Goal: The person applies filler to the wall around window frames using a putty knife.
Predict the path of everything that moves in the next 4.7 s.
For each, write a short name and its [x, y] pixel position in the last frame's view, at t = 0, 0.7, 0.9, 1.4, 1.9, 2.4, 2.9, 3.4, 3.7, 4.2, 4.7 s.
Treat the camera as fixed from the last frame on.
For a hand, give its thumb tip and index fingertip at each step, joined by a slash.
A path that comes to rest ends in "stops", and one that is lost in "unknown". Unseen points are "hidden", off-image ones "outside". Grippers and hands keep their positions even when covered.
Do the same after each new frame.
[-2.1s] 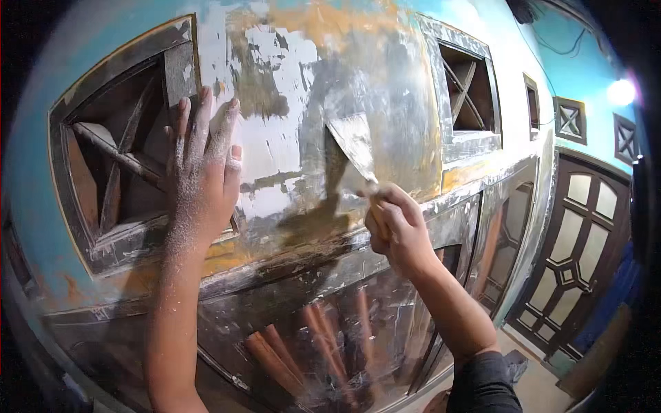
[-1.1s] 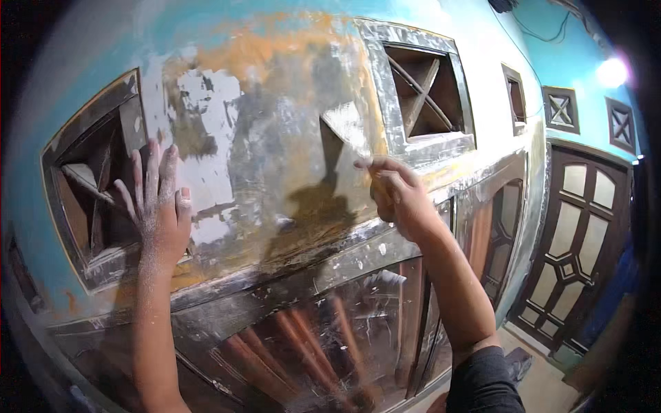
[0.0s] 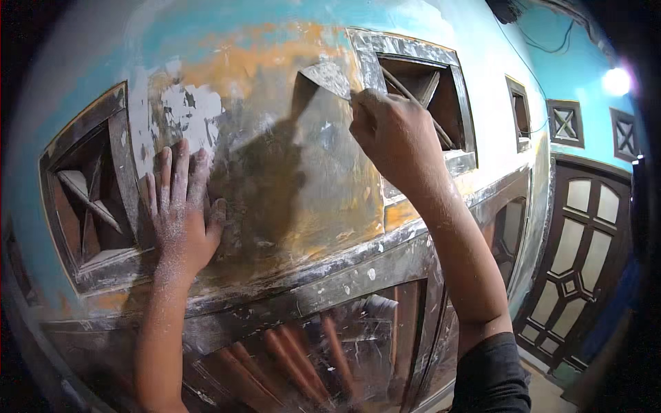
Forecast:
putty knife with yellow handle: [346, 91] [351, 68] [348, 51] [358, 109] [359, 251] [280, 290] [223, 301] [217, 310] [214, 305] [215, 309] [216, 295]
left hand: [208, 200]/[201, 150] [180, 104]/[183, 69] [176, 84]/[181, 51] [168, 105]/[169, 70] [251, 289]/[227, 252] [295, 351]/[270, 300] [242, 335]/[217, 308] [233, 340]/[205, 309] [232, 342]/[207, 311] [231, 350]/[205, 321] [235, 337]/[211, 304]
right hand: [355, 117]/[367, 115] [364, 85]/[370, 85] [363, 70]/[366, 67] [379, 131]/[380, 123] [366, 285]/[382, 235] [283, 328]/[289, 305] [307, 139]/[307, 101] [308, 132]/[303, 96] [312, 133]/[303, 97] [310, 132]/[300, 97] [301, 108]/[292, 73]

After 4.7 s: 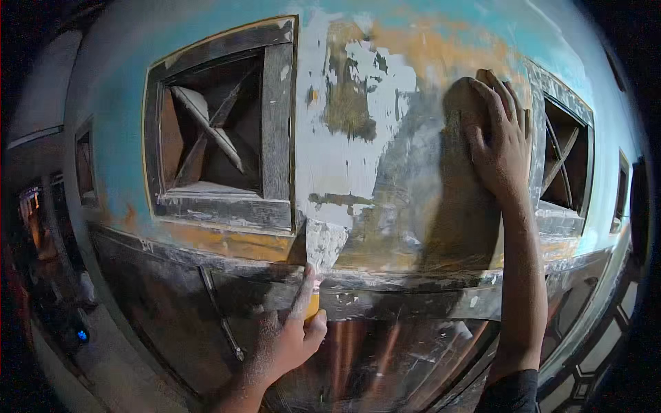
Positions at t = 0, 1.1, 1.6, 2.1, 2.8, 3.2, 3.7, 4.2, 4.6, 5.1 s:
putty knife with yellow handle: [318, 267] [324, 279] [328, 267] [318, 275] [316, 261] [312, 254] [307, 247] [316, 279] [317, 268] [319, 278]
left hand: [320, 316]/[308, 274] [325, 319]/[313, 272] [329, 308]/[316, 261] [315, 316]/[305, 274] [319, 302]/[302, 254] [311, 298]/[298, 249] [306, 292]/[297, 244] [317, 312]/[304, 268] [319, 312]/[305, 264] [319, 314]/[306, 269]
right hand: [473, 117]/[475, 80] [474, 118]/[481, 83] [476, 119]/[483, 84] [485, 160]/[491, 119] [492, 194]/[499, 154] [493, 197]/[500, 157] [492, 196]/[499, 157] [492, 204]/[501, 166] [494, 206]/[504, 170] [495, 209]/[506, 172]

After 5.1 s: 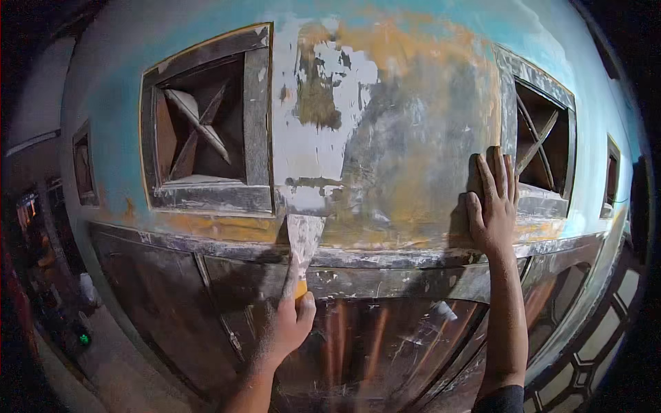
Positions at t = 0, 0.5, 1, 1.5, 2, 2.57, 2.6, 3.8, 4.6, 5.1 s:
putty knife with yellow handle: [302, 259] [302, 252] [304, 254] [307, 254] [313, 255] [319, 246] [321, 250] [332, 235] [298, 236] [297, 252]
left hand: [303, 294]/[289, 251] [300, 294]/[289, 251] [304, 290]/[292, 247] [308, 293]/[295, 247] [313, 293]/[301, 247] [323, 294]/[311, 252] [323, 294]/[311, 251] [323, 279]/[316, 234] [298, 278]/[284, 231] [293, 286]/[287, 243]
right hand: [470, 191]/[479, 155] [470, 194]/[479, 156] [472, 195]/[481, 159] [470, 194]/[479, 158] [471, 196]/[482, 159] [472, 199]/[481, 162] [471, 199]/[481, 162] [473, 205]/[483, 170] [403, 207]/[413, 162] [415, 222]/[423, 181]

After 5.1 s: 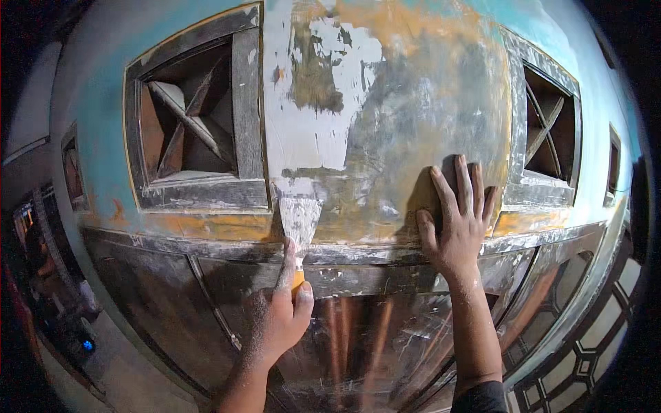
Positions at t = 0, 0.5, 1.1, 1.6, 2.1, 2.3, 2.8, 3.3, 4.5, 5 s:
putty knife with yellow handle: [299, 248] [306, 242] [310, 234] [293, 249] [301, 230] [304, 233] [304, 238] [301, 224] [288, 223] [289, 215]
left hand: [297, 285]/[289, 239] [311, 284]/[296, 236] [312, 278]/[297, 229] [293, 289]/[281, 243] [304, 276]/[291, 232] [305, 280]/[292, 234] [301, 276]/[291, 230] [296, 270]/[287, 221] [289, 263]/[279, 212] [291, 257]/[277, 206]
right hand: [424, 212]/[434, 169] [430, 227]/[443, 188] [430, 232]/[443, 193] [429, 234]/[441, 195] [432, 235]/[445, 196] stops

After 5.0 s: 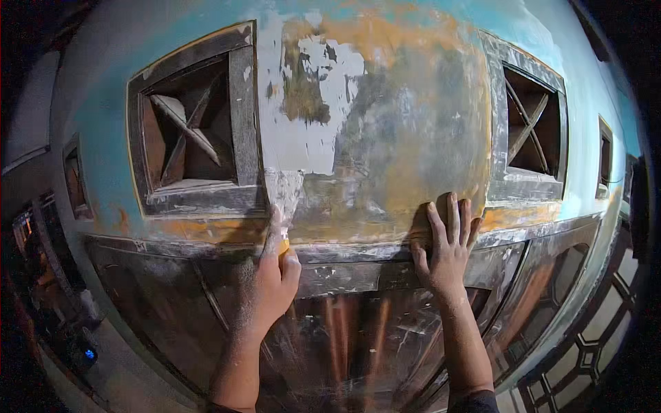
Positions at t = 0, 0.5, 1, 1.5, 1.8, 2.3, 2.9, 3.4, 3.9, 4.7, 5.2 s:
putty knife with yellow handle: [283, 219] [297, 223] [303, 219] [311, 231] [312, 226] [275, 215] [277, 185] [275, 160] [254, 81] [230, 55] [236, 36]
left hand: [286, 258]/[272, 211] [303, 262]/[287, 221] [305, 260]/[292, 215] [312, 265]/[300, 221] [313, 258]/[298, 212] [280, 250]/[265, 207] [277, 226]/[263, 178] [273, 195]/[259, 148] [255, 116]/[242, 94] [228, 71]/[229, 50] [232, 51]/[237, 42]
right hand: [416, 244]/[429, 204] [405, 263]/[414, 225] [448, 219]/[454, 181] [481, 177]/[489, 142] [479, 178]/[488, 143] [479, 178]/[487, 145] [480, 180]/[488, 146] [480, 181]/[488, 146] [479, 182]/[488, 147] [478, 184]/[488, 149] [450, 187]/[456, 143]

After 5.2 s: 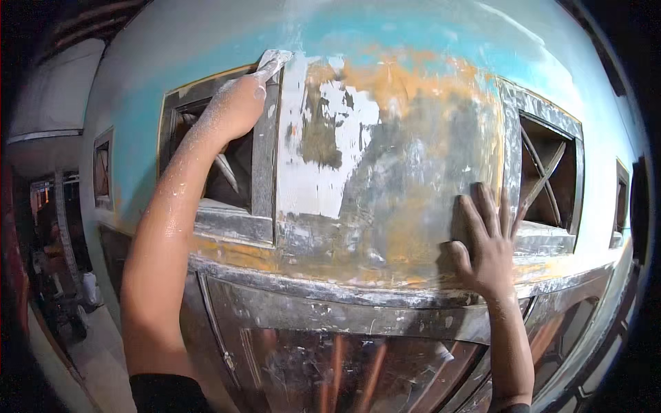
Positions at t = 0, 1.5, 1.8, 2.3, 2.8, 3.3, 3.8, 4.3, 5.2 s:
putty knife with yellow handle: [265, 72] [276, 14] outside outside outside [383, 61] [478, 111] [528, 143] [580, 123]
left hand: [260, 86]/[266, 78] [269, 23]/[282, 12] [309, 7]/outside outside outside [385, 74]/[375, 69] [478, 135]/[473, 102] [481, 148]/[488, 116] [446, 84]/[453, 53]
right hand: [456, 239]/[466, 195] [407, 114]/[412, 71] [412, 124]/[416, 81] [437, 145]/[437, 100] [438, 144]/[438, 101] [455, 153]/[464, 113] [481, 176]/[486, 131] [523, 182]/[536, 148] [584, 128]/[582, 126]

